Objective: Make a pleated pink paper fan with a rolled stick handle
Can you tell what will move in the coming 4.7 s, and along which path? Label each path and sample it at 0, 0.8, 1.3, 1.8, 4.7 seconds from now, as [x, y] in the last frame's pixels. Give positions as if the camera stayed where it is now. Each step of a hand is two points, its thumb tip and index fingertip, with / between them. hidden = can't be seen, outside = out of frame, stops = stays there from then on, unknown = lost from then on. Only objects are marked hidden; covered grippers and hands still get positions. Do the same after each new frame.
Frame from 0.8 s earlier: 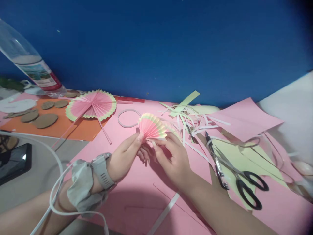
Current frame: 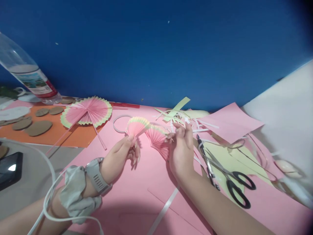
pleated pink paper fan piece with yellow edge: [158, 139] [158, 139] [151, 136] [152, 136] hidden
right hand: [180, 129]/[182, 123] [173, 135]/[182, 117] [156, 141]/[154, 131] [172, 150]/[161, 146] [109, 185]/[110, 188]

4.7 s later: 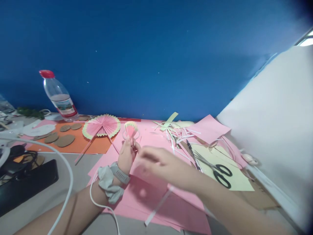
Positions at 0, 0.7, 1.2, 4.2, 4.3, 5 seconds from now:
pleated pink paper fan piece with yellow edge: hidden [134, 130] [132, 130] hidden [137, 130] [142, 136]
pleated pink paper fan piece with yellow edge: hidden [150, 140] [146, 147] [146, 147] [146, 147] [150, 152]
pink paper sheet offcut: [209, 129] [209, 129] [197, 126] [195, 131] stops
right hand: [140, 161]/[138, 167] [157, 140]/[157, 140] [210, 132]/[208, 124] [159, 141]/[156, 134] [156, 145]/[160, 131] [144, 161]/[145, 145]

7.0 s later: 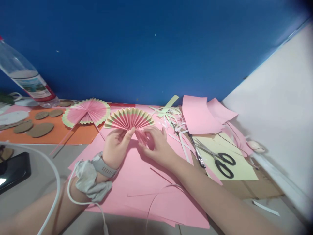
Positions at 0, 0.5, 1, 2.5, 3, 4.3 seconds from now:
pleated pink paper fan piece with yellow edge: [130, 119] [121, 114] [122, 115] [128, 117] [132, 119] [134, 121]
pleated pink paper fan piece with yellow edge: [142, 137] [138, 131] [143, 128] [143, 133] [145, 135] [150, 152]
left hand: [134, 128]/[136, 133] [126, 122]/[130, 127] [127, 121]/[131, 126] [132, 125]/[135, 132] [135, 129]/[139, 132] [136, 127]/[135, 137]
right hand: [141, 144]/[140, 136] [144, 138]/[140, 136] [151, 132]/[149, 131] [143, 141]/[146, 125] [142, 142]/[144, 125] [156, 138]/[146, 137]

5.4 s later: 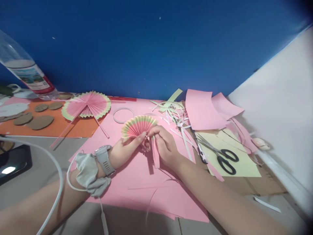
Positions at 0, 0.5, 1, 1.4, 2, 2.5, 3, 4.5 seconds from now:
pleated pink paper fan piece with yellow edge: [139, 127] [129, 121] [137, 127] [137, 123] [135, 139] [136, 150] [133, 158] [142, 149]
pleated pink paper fan piece with yellow edge: [156, 153] [145, 142] [151, 170] stops
left hand: [147, 131]/[149, 148] [137, 122]/[143, 128] [145, 130]/[143, 148] [134, 119]/[138, 121] [129, 117]/[135, 129] [134, 122]/[144, 148] [131, 129]/[144, 152] [149, 137]/[151, 148]
right hand: [157, 134]/[149, 139] [150, 128]/[146, 123] [155, 124]/[155, 127] [158, 122]/[157, 127] [147, 133]/[146, 126] [142, 144]/[137, 133] [137, 152]/[132, 145] [148, 143]/[150, 140]

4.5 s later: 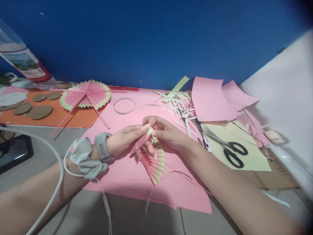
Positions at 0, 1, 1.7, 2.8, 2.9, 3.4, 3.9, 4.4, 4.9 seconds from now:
pleated pink paper fan piece with yellow edge: [142, 140] [145, 122] [148, 125] [146, 121] [146, 121] [145, 123] [145, 124] [144, 127] [142, 129]
left hand: [150, 127]/[153, 139] [144, 128]/[149, 125] [151, 123]/[150, 133] [143, 123]/[146, 122] [144, 123]/[146, 122] [147, 123]/[148, 124] [146, 121]/[147, 135] [140, 120]/[148, 134] [136, 111]/[152, 131]
right hand: [149, 133]/[152, 131] [154, 118]/[155, 118] [150, 129]/[149, 123] [150, 122]/[148, 119] [150, 122]/[150, 120] [151, 119]/[152, 120] [151, 119]/[153, 121] stops

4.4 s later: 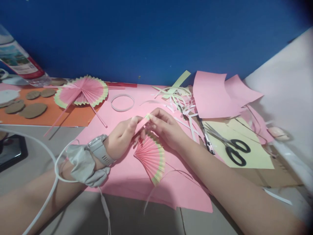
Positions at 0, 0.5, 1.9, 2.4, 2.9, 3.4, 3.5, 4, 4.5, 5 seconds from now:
pleated pink paper fan piece with yellow edge: [142, 124] [141, 127] [133, 139] [131, 122] [136, 125] [134, 124] [134, 119] [131, 120] [125, 124] [122, 123]
pleated pink paper fan piece with yellow edge: [151, 157] [151, 157] [151, 157] [151, 157] [151, 157] [151, 157] [151, 157] [151, 157] [151, 157] [145, 160]
left hand: [138, 117]/[147, 131] [134, 107]/[151, 128] [146, 123]/[145, 139] [124, 105]/[130, 110] [126, 109]/[135, 114] [127, 109]/[136, 114] [128, 106]/[139, 112] [125, 102]/[133, 113] [122, 101]/[126, 116] [116, 101]/[120, 115]
right hand: [150, 114]/[153, 120] [151, 115]/[154, 119] [144, 125]/[141, 126] [133, 140]/[146, 117] [137, 133]/[141, 129] [138, 132]/[142, 131] [140, 128]/[145, 126] [138, 133]/[140, 128] [134, 140]/[132, 135] [138, 164]/[131, 128]

